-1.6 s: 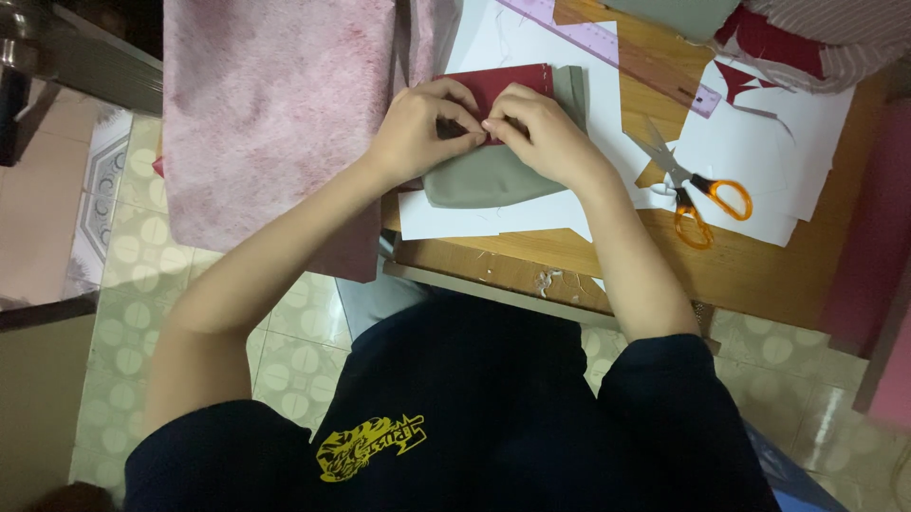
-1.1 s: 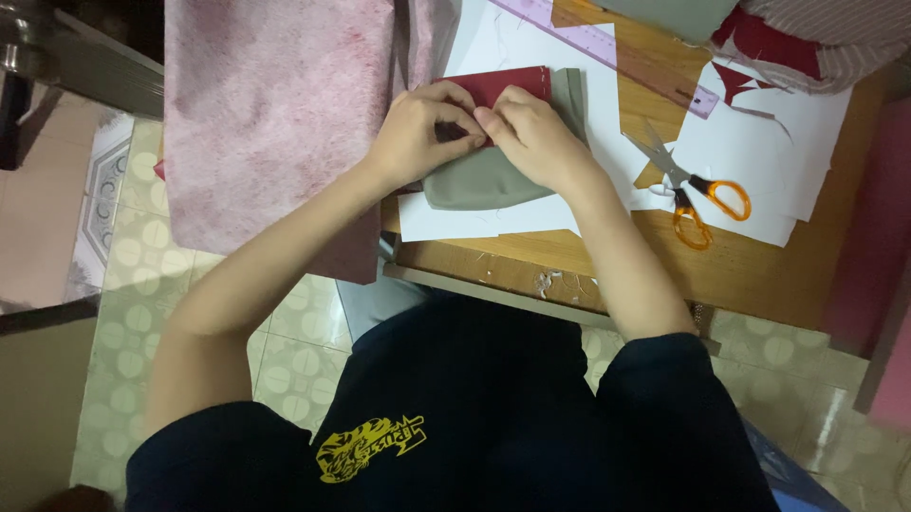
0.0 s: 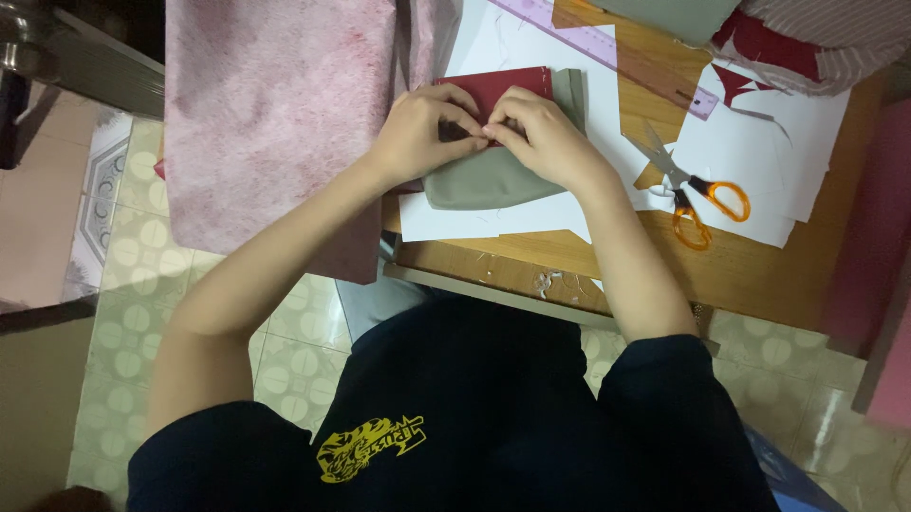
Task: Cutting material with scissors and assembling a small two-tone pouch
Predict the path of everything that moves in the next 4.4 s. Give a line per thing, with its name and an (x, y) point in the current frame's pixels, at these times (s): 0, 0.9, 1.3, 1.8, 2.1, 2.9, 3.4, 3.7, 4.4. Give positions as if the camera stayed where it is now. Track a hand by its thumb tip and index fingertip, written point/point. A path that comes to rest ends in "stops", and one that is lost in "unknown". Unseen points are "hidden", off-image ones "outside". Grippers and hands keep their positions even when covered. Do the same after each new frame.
left hand: (487, 143)/(484, 137) (486, 139)/(485, 136) (484, 137)/(486, 132) (484, 135)/(486, 130) (482, 135)/(482, 131) (464, 141)/(462, 142) (466, 143)/(467, 142) stops
right hand: (489, 128)/(497, 137) (493, 129)/(486, 130) (487, 115)/(502, 132) (490, 127)/(496, 139) (490, 130)/(493, 136) (486, 138)/(485, 140) (480, 142)/(479, 143) (481, 141)/(479, 141) (487, 131)/(484, 134)

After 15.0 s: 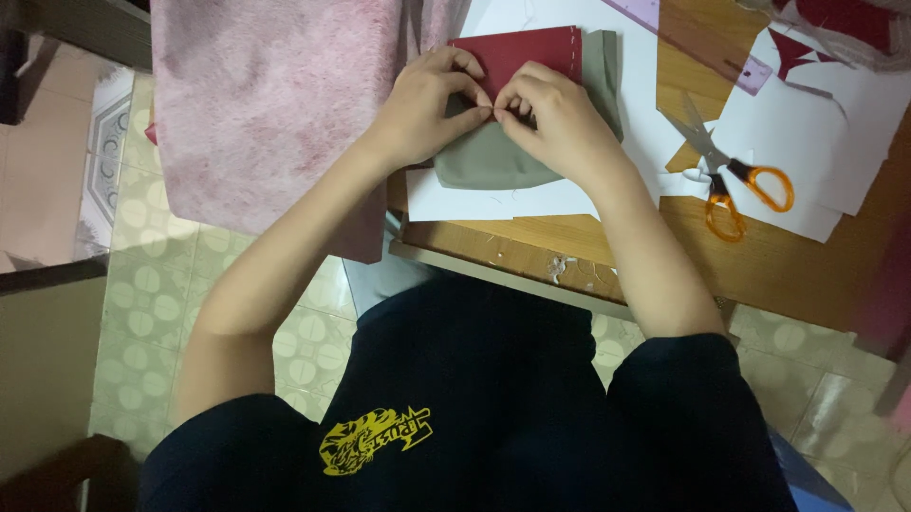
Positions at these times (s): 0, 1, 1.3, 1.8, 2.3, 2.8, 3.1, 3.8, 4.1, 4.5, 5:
right hand: (501, 113)/(503, 114) (497, 118)/(502, 114) (498, 117)/(503, 112) (506, 117)/(506, 113) (508, 112)/(509, 107) (509, 102)/(508, 99) (496, 92)/(508, 95) (505, 97)/(510, 109) (506, 99)/(512, 104) (510, 102)/(510, 106) (514, 98)/(508, 101)

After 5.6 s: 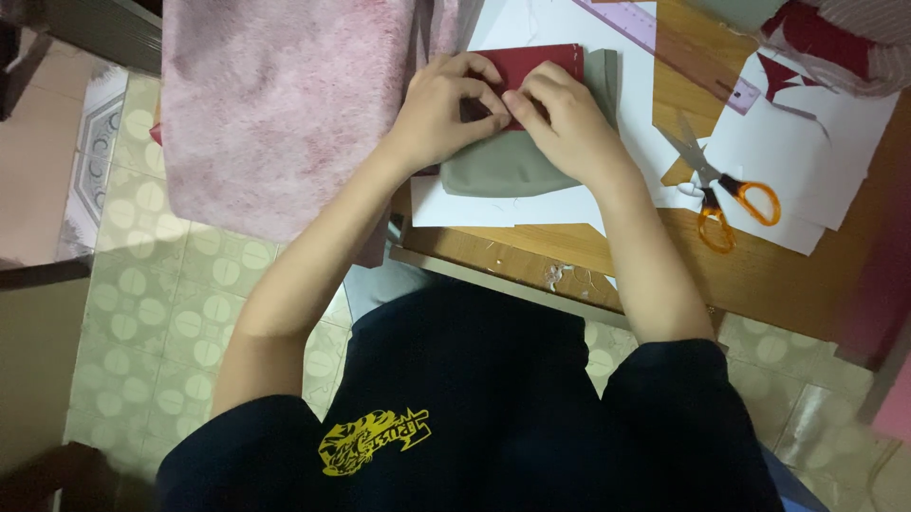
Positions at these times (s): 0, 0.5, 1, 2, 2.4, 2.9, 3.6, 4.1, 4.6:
left hand: (508, 118)/(503, 115) (513, 119)/(506, 118) (500, 115)/(507, 115) (480, 130)/(485, 128) (490, 127)/(492, 127) (488, 122)/(491, 124) (499, 120)/(498, 120) (505, 112)/(501, 117) (508, 113)/(501, 120)
right hand: (510, 94)/(524, 114) (510, 107)/(518, 123) (513, 116)/(517, 122) (504, 124)/(503, 122) (507, 113)/(501, 118) (506, 119)/(500, 120) (511, 107)/(511, 109) (519, 98)/(515, 100) (508, 95)/(523, 113)

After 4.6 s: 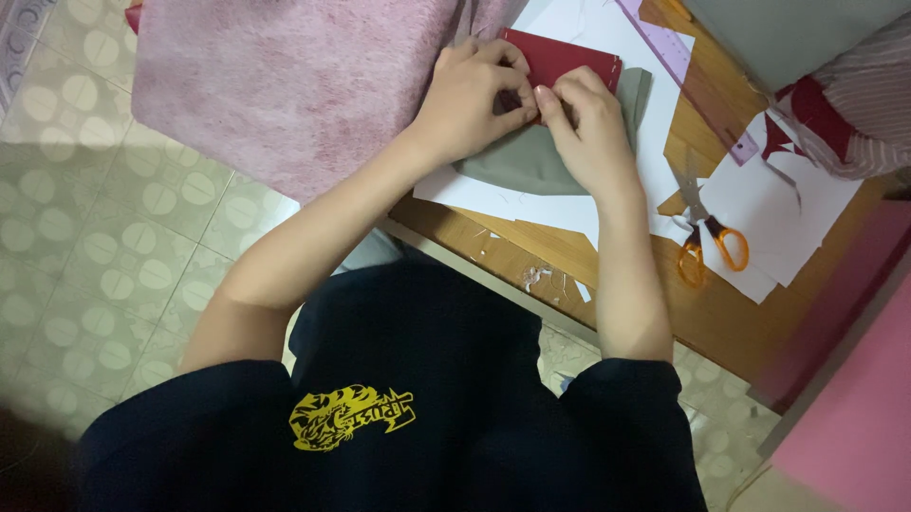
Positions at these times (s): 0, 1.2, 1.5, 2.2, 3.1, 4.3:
right hand: (543, 90)/(551, 111) (546, 110)/(540, 111) (543, 111)/(538, 114) (540, 105)/(540, 107) (535, 112)/(541, 117) (551, 100)/(548, 100)

